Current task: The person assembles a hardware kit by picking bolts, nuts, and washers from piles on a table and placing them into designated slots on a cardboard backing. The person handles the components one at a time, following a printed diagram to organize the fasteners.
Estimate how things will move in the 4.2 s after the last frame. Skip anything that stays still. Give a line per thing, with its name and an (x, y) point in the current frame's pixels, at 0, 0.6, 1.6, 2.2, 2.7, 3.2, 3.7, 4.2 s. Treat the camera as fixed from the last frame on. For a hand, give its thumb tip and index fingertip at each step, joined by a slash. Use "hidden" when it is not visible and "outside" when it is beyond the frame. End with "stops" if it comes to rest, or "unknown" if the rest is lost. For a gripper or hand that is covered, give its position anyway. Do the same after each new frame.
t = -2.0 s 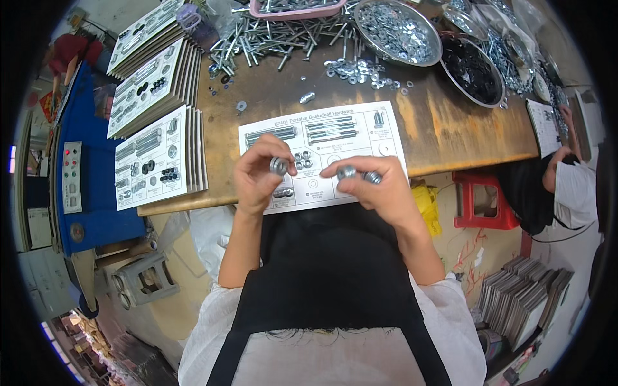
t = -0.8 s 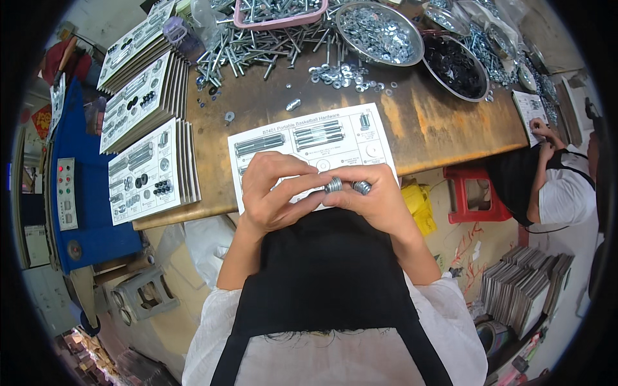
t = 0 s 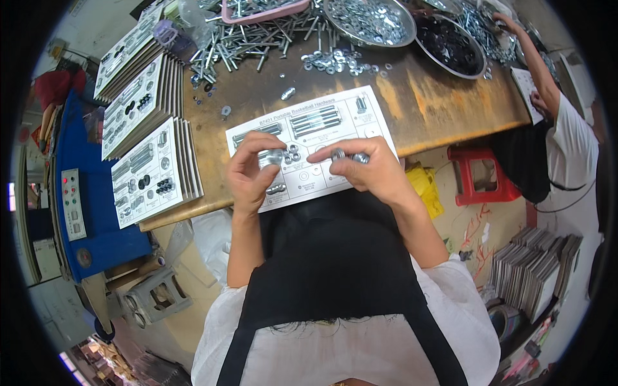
handful of silver washers: (349, 156) (340, 157) (337, 160) (340, 161) (334, 162) (332, 167) (329, 171) (344, 161)
left hand: (282, 167)/(277, 146) (307, 181)/(306, 169) (306, 170)/(299, 150) (330, 173)/(331, 157) (325, 173)/(326, 156) (327, 166)/(324, 149) (320, 163)/(316, 150) (292, 173)/(292, 161)
right hand: (325, 172)/(315, 164) (318, 167)/(312, 163) (338, 128)/(305, 118) (339, 126)/(309, 116) (333, 128)/(301, 121) (330, 133)/(305, 128) (325, 140)/(306, 130) (337, 128)/(345, 141)

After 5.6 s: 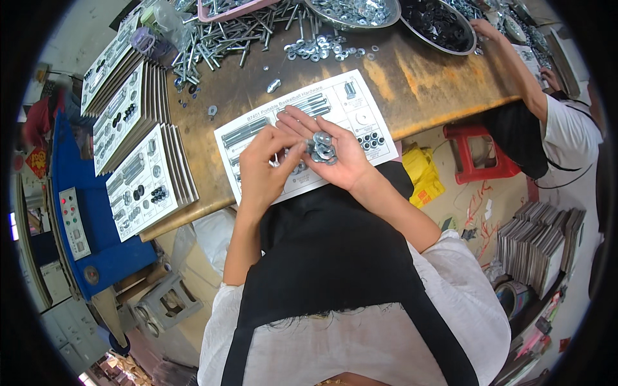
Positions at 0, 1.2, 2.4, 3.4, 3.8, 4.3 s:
handful of silver washers: (321, 147) (324, 147) (318, 156) (313, 152) (308, 163) (318, 159)
left hand: (304, 150)/(302, 142) (308, 160)/(313, 146) (298, 171)/(292, 150) (216, 111)/(213, 105) (288, 176)/(281, 154) (286, 172)/(284, 149)
right hand: (319, 115)/(291, 109) (315, 119)/(297, 120) (302, 164)/(299, 167) (293, 162)/(289, 163) (287, 180)/(288, 166) (312, 114)/(284, 148)

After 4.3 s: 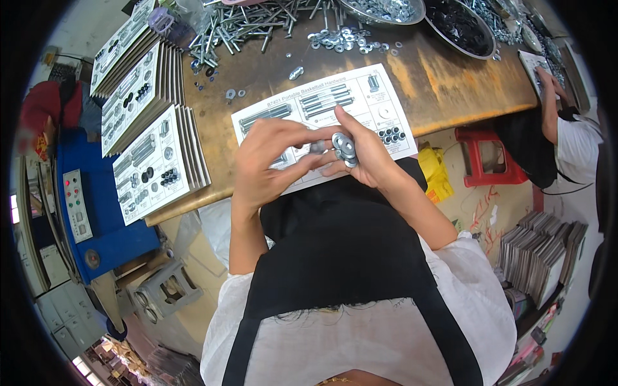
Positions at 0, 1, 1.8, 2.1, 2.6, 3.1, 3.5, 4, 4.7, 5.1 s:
left hand: (313, 158)/(315, 135) (294, 154)/(295, 137) (303, 169)/(305, 157) (304, 170)/(304, 158) (293, 156)/(294, 146) (240, 171)/(239, 165) (241, 168)/(242, 164) (250, 165)/(250, 161) (272, 20)/outside (291, 74)/(295, 55)
right hand: (341, 103)/(309, 135) (309, 140)/(301, 157) (340, 107)/(328, 126) (345, 107)/(341, 119) outside (437, 25)/(449, 24) (428, 22)/(437, 20) (447, 28)/(451, 25) (459, 26)/(455, 28) (453, 26)/(447, 29)

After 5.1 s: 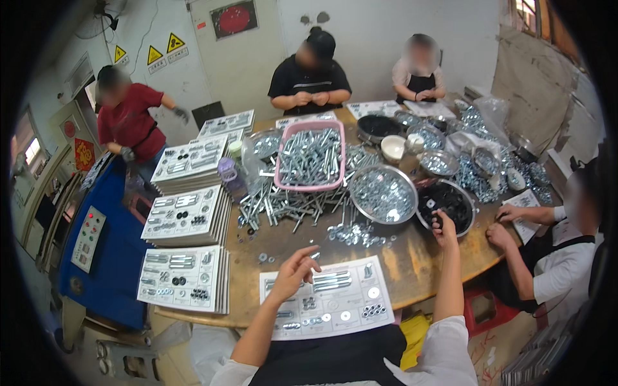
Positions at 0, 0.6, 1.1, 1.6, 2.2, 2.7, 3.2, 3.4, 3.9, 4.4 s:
handful of black washers: (437, 218) (343, 285) (333, 282) (341, 283) (343, 291) (319, 322) (336, 317) (335, 318) (338, 315) (365, 292)
left hand: (310, 262)/(316, 248) (344, 295)/(340, 283) (335, 285)/(328, 274) (328, 285)/(326, 272) (344, 296)/(338, 280) (318, 332)/(324, 319) (326, 323)/(329, 308) (322, 321)/(328, 309) (328, 322)/(332, 305) (331, 308)/(335, 295)
right hand: (438, 210)/(434, 214) (348, 271)/(343, 271) (342, 267)/(336, 269) (356, 268)/(349, 260) (353, 272)/(351, 268) (325, 328)/(317, 326) (327, 328)/(324, 314) (327, 329)/(324, 313) (330, 323)/(327, 314) (362, 295)/(354, 292)

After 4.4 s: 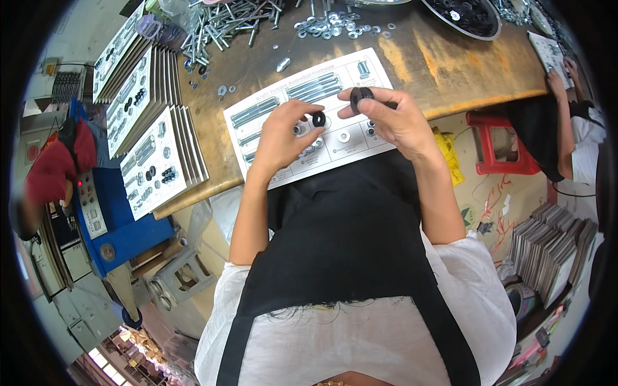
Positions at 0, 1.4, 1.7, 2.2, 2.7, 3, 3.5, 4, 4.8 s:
printed cardboard hardware card: (315, 121) (315, 121) (315, 121) (315, 121) (309, 123) (282, 124) (178, 149) (156, 168) (148, 168)
handful of black washers: (362, 99) (364, 95) (381, 116) hidden hidden hidden hidden hidden hidden
small stack of black washers: (319, 119) (330, 115) (330, 115) (330, 115) (330, 115) (330, 115) (330, 115) (330, 115) hidden
left hand: (319, 132)/(321, 111) (317, 131)/(320, 117) (317, 131)/(320, 112) (238, 177)/(235, 171) (250, 183)/(242, 161) (222, 198)/(211, 174) (140, 208)/(134, 192) (129, 212)/(126, 199) (138, 214)/(136, 205)
right hand: (357, 104)/(343, 101) (360, 98)/(342, 91) (376, 91)/(364, 98) (395, 82)/(389, 74) (391, 70)/(390, 77) (376, 45)/(376, 54) (208, 81)/(211, 86) (171, 131)/(175, 135) (482, 32)/(474, 27)

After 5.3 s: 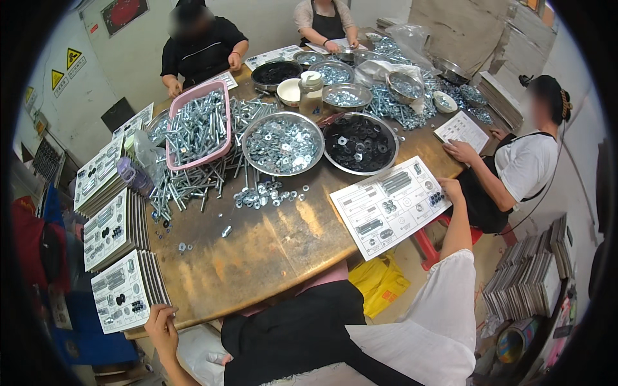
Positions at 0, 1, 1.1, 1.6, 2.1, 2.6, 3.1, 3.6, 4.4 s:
printed cardboard hardware card: (392, 206) (296, 254) (282, 261) (261, 270) (255, 272) stops
handful of black washers: hidden hidden hidden hidden (242, 278) (241, 312) (233, 303) (242, 295) (247, 324)
left hand: (167, 318)/(172, 312) (228, 290)/(223, 278) (215, 296)/(210, 283) (190, 303)/(187, 294) (243, 287)/(232, 274) (237, 319)/(239, 306) (230, 308)/(218, 296) (243, 303)/(233, 286) (263, 275)/(266, 257)
right hand: (442, 183)/(437, 179) (361, 225)/(353, 219) (346, 234)/(338, 228) (321, 237)/(311, 235) (243, 260)/(224, 258) (248, 322)/(239, 312) (236, 311)/(226, 293) (245, 301)/(238, 287) (255, 333)/(243, 323)

